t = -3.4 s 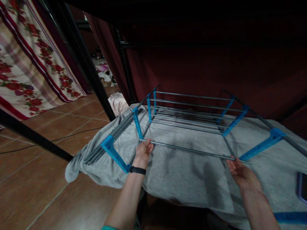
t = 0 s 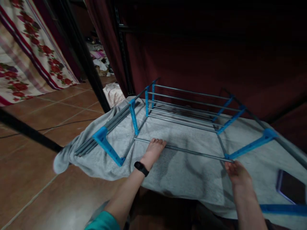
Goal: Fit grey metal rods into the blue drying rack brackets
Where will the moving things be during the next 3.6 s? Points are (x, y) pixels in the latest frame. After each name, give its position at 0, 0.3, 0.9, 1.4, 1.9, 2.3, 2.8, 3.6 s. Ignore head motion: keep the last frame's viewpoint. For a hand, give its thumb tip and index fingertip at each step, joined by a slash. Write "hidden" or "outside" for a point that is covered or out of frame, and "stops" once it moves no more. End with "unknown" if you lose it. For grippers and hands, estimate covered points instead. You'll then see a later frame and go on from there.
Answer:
grey metal rod: (181, 150) (178, 146) stops
left hand: (161, 147)/(166, 147) (159, 143)/(162, 146) (160, 143)/(161, 142) (160, 144)/(161, 143) (161, 143)/(161, 144) (163, 142)/(163, 142) (162, 142)/(162, 142) (160, 143)/(160, 144)
right hand: (232, 162)/(236, 161) (231, 159)/(234, 159) (229, 156)/(233, 158) (222, 154)/(226, 155) (219, 153)/(222, 154) stops

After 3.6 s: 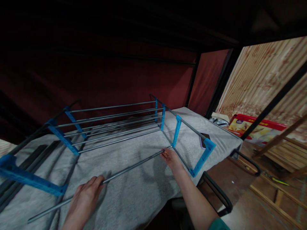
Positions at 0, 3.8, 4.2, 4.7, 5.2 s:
grey metal rod: (129, 169) (135, 167) stops
left hand: (103, 184)/(105, 183) (65, 192)/(73, 187) (68, 190)/(73, 188) (75, 191)/(79, 188) (88, 184)/(89, 183)
right hand: (164, 149)/(167, 150) (179, 154)/(180, 148) (180, 152)/(181, 149) (180, 152)/(178, 148) (169, 153)/(168, 150)

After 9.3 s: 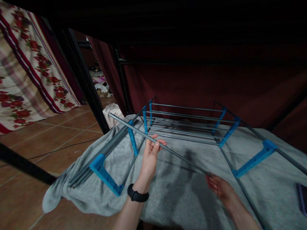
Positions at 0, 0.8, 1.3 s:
grey metal rod: (162, 146) (189, 153) (175, 159)
left hand: (159, 142)/(157, 137) (171, 158)/(178, 154) (167, 160)/(172, 159)
right hand: (211, 177)/(210, 175) (202, 171)/(200, 168) (220, 165)/(220, 165)

